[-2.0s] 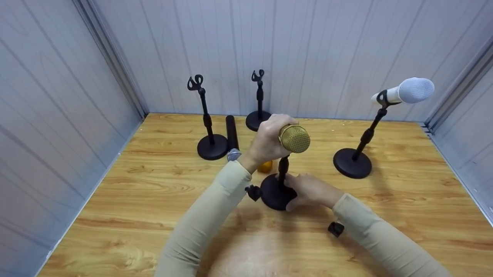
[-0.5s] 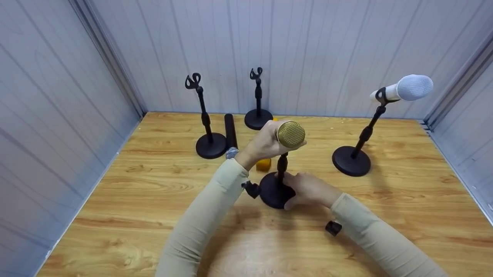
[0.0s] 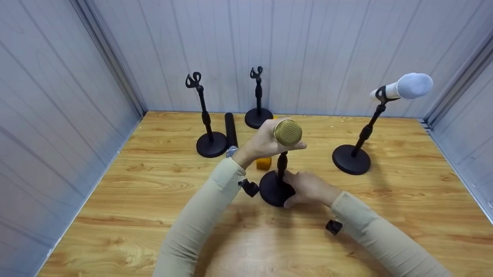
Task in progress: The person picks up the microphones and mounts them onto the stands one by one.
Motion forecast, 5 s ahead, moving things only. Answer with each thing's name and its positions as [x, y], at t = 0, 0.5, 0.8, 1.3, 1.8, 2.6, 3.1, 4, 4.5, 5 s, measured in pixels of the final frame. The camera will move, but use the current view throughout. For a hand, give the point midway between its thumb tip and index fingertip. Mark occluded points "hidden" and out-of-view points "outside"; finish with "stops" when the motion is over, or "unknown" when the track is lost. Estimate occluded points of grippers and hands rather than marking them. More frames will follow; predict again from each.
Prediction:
left hand: [298, 142] [288, 137] [273, 137] [272, 148] [283, 160] [286, 162] [286, 161] stops
right hand: [279, 189] [281, 178] [285, 168] [283, 171] [280, 193] stops

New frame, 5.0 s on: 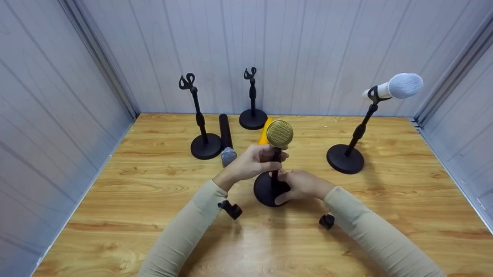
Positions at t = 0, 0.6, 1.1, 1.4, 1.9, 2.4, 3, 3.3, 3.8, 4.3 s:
gold microphone: [279, 134] [281, 134] [285, 134] [282, 134] [281, 134] [282, 129] [284, 116] [286, 107] [284, 101] [285, 102]
left hand: [281, 158] [281, 159] [280, 159] [279, 158] [280, 157] [281, 153] [283, 142] [284, 137] stops

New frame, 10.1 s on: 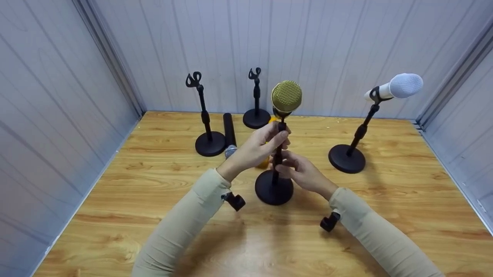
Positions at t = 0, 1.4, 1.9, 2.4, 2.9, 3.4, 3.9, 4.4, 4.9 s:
gold microphone: [285, 99] [285, 99] [285, 100] [295, 97] [316, 84] [323, 67] [322, 62] stops
black microphone stand: [277, 165] [277, 164] [277, 164] [283, 161] [300, 146] [307, 128] [306, 123] stops
left hand: [286, 133] [269, 180] [271, 185] [277, 183] [291, 169] [297, 153] [297, 148] stops
right hand: [272, 160] [279, 179] [280, 183] [284, 182] [299, 169] [304, 152] [306, 148] stops

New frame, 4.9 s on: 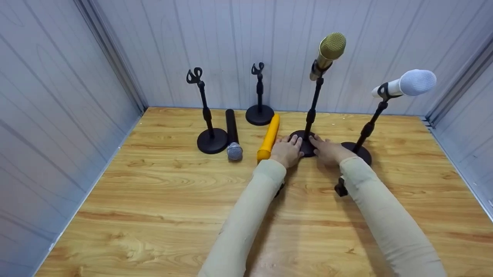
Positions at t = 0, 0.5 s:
left hand: [300, 145] [274, 123]
right hand: [309, 143] [297, 150]

